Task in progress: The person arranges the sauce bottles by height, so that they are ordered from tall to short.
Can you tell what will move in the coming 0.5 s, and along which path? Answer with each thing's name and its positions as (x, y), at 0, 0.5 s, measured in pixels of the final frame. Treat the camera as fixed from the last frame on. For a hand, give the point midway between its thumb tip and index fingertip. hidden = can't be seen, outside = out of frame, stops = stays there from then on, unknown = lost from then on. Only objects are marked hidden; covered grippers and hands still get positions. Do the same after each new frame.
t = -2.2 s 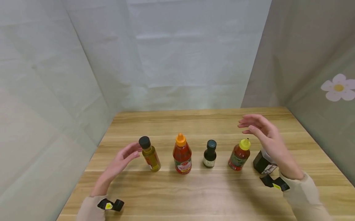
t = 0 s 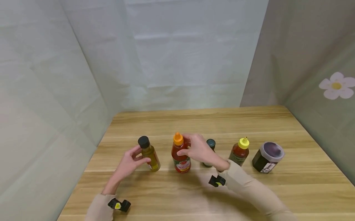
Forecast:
red sauce bottle with orange cap: (181, 155) (177, 147)
right hand: (169, 147) (165, 138)

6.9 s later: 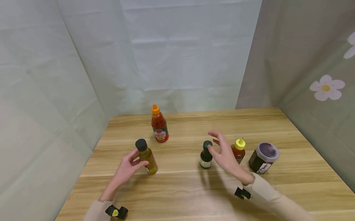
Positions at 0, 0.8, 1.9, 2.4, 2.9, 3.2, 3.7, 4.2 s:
yellow oil bottle with black cap: (147, 158) (147, 158) (149, 155) (160, 142) (168, 135) (172, 132) (179, 128) (181, 126)
left hand: (140, 155) (140, 154) (143, 152) (156, 139) (163, 133) (168, 130) (175, 125) (178, 122)
right hand: (202, 139) (199, 151) stops

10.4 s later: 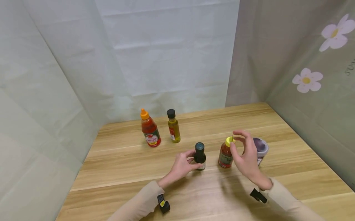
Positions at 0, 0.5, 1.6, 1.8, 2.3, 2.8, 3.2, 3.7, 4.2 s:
red sauce bottle with yellow cap: (226, 153) (227, 153) (221, 141) (218, 137) (208, 129) (199, 126) (194, 126) stops
right hand: (227, 138) (221, 145) (214, 137) (211, 133) (200, 125) (191, 122) (186, 123) stops

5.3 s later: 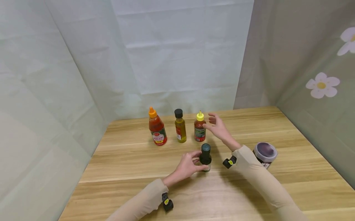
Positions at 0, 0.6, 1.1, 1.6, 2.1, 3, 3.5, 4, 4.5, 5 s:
small dark bottle with green cap: (206, 158) (206, 158) (206, 158) (206, 158) (206, 158) (206, 158) (206, 158) (210, 148) (217, 140) (218, 134)
left hand: (201, 161) (202, 161) (201, 161) (201, 161) (201, 161) (201, 161) (202, 161) (206, 150) (212, 141) (215, 134)
right hand: (200, 119) (207, 122) (217, 126) (230, 134) (245, 143) (258, 152) stops

